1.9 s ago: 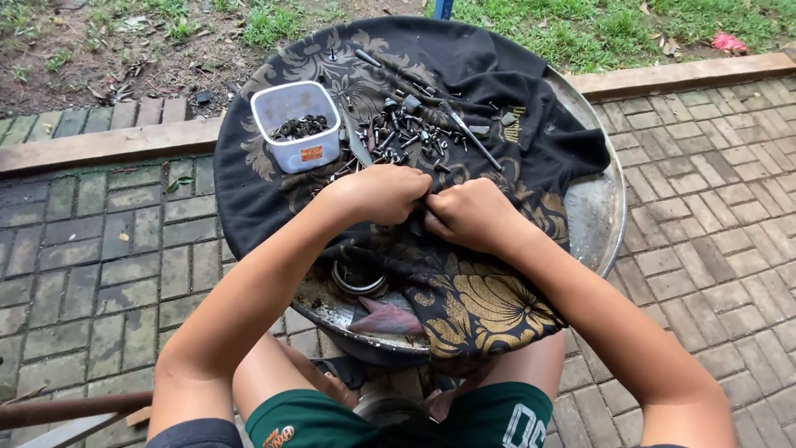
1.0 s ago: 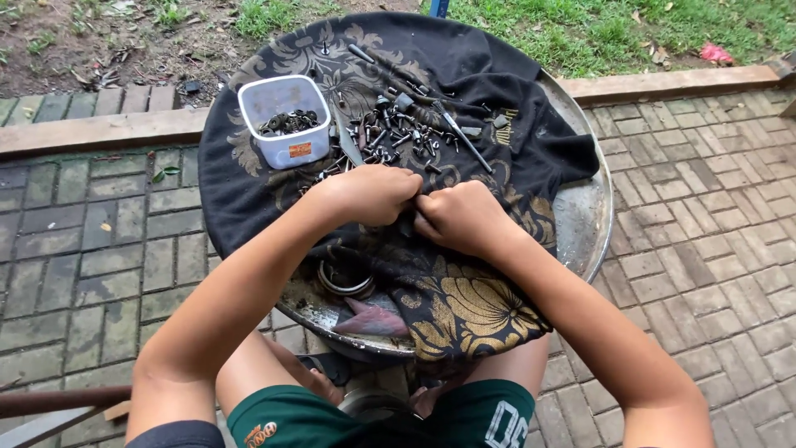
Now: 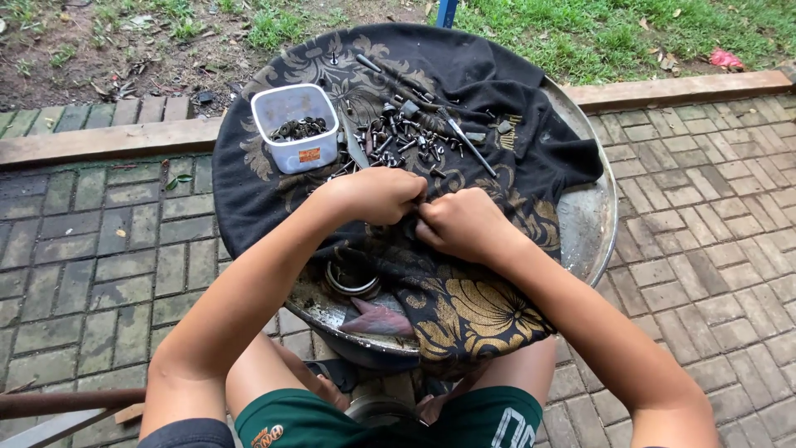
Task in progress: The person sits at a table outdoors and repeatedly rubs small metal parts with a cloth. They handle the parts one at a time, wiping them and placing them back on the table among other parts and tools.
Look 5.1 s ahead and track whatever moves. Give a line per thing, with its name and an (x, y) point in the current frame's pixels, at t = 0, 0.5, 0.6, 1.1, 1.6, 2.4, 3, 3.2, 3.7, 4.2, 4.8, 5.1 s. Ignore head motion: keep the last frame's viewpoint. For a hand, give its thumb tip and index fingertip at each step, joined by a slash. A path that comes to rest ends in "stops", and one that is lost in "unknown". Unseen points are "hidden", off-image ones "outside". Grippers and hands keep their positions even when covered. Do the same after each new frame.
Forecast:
left hand: (411, 210)/(412, 201) (412, 211)/(412, 200) (412, 210)/(412, 200) (412, 209)/(412, 198) (414, 206)/(411, 199) (418, 204)/(419, 196) (416, 205)/(430, 190) stops
right hand: (416, 220)/(441, 222) (416, 216)/(440, 218) (416, 215)/(441, 218) (418, 211)/(441, 213) (420, 219)/(440, 215) (420, 214)/(439, 209) (419, 219)/(440, 211) (418, 219)/(439, 211) (423, 210)/(440, 203) (423, 217)/(443, 212) stops

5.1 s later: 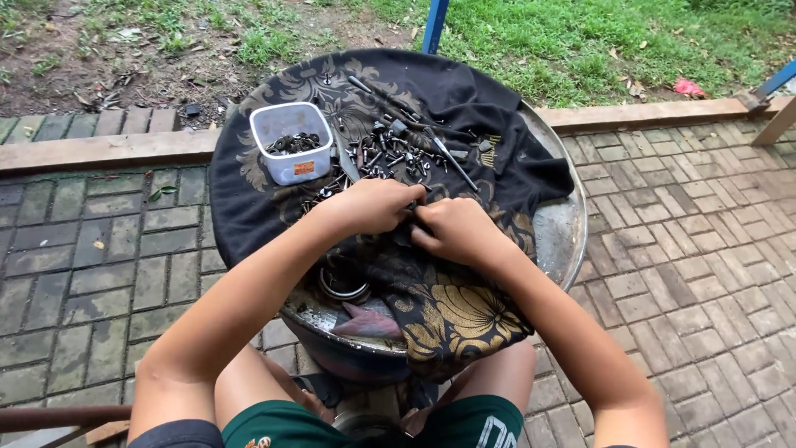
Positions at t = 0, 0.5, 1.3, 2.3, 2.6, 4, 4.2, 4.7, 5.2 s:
left hand: (405, 215)/(417, 201) (401, 224)/(415, 204) (396, 218)/(412, 200) (402, 223)/(416, 197) (394, 221)/(412, 200) (404, 221)/(409, 200) (406, 224)/(411, 200) (410, 222)/(414, 200) (406, 234)/(410, 201)
right hand: (410, 233)/(432, 227) (409, 232)/(425, 227) (405, 230)/(427, 223) (414, 225)/(414, 214) (407, 225)/(413, 215) (421, 226)/(410, 206) (419, 222)/(410, 203) (422, 220)/(417, 206) (424, 222)/(414, 207)

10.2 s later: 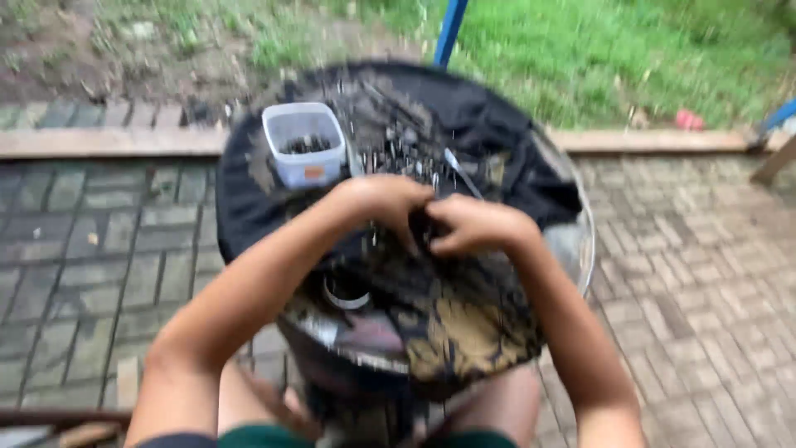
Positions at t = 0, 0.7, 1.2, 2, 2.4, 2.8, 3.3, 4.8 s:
left hand: (411, 254)/(427, 207) (413, 239)/(426, 212) (406, 236)/(424, 214) (408, 239)/(424, 212) (408, 243)/(426, 213) (411, 244)/(423, 214) stops
right hand: (433, 250)/(430, 227) (424, 242)/(431, 234) (417, 248)/(428, 237) (424, 259)/(429, 240) (430, 265)/(430, 242) (415, 253)/(423, 242) (427, 251)/(435, 238) (419, 253)/(427, 241)

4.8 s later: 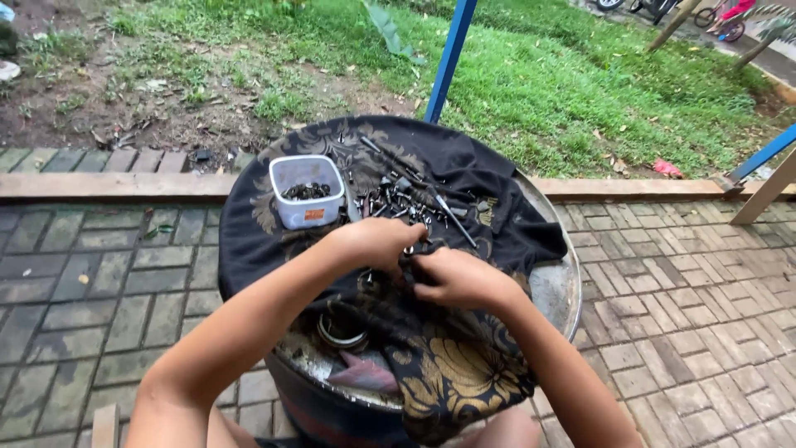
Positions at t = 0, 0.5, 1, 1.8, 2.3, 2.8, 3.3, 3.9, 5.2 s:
left hand: (402, 285)/(420, 234) (404, 281)/(423, 234) (406, 278)/(429, 237) (408, 281)/(418, 242) (406, 286)/(412, 264) stops
right hand: (413, 289)/(420, 276) (423, 294)/(416, 281) (424, 293)/(417, 282) (422, 289)/(419, 276) (427, 287)/(421, 274) (429, 285)/(422, 272) (427, 285)/(425, 272) (426, 284)/(429, 272) (413, 290)/(430, 274)

